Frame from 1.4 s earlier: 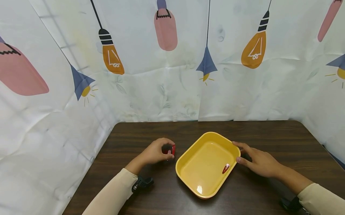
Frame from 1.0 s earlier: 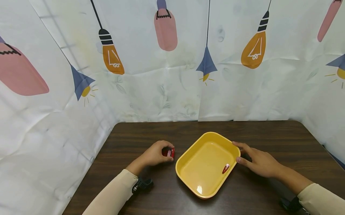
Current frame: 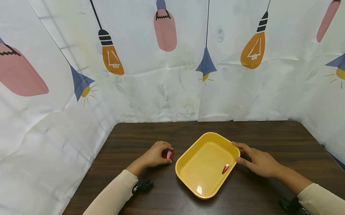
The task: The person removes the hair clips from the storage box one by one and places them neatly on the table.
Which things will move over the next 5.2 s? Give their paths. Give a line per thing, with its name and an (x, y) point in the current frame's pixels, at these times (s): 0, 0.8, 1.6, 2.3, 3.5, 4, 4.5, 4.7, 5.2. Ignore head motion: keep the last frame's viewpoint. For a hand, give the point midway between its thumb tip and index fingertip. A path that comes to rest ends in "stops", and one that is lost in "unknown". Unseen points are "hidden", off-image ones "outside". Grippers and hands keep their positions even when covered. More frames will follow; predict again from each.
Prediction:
left hand: (167, 157) (172, 147) (189, 145) (203, 145) (220, 157) (221, 164) (222, 169) (223, 170) (223, 173)

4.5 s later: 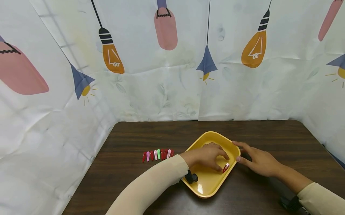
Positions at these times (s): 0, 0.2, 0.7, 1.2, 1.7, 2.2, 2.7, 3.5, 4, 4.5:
red hair clip: (225, 168) (225, 168) (225, 168) (226, 169) (225, 169) (225, 169) (225, 167) (222, 157) (221, 151) (216, 148)
left hand: (222, 168) (223, 169) (223, 172) (223, 173) (223, 174) (223, 174) (222, 172) (220, 161) (218, 155) (214, 151)

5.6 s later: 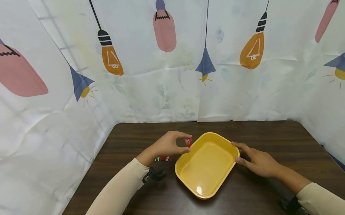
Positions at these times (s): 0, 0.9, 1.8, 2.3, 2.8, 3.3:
red hair clip: (189, 143) (168, 145) (154, 149) (147, 152) (142, 154) (141, 157)
left hand: (187, 145) (164, 147) (149, 151) (142, 153) (137, 155) (136, 158)

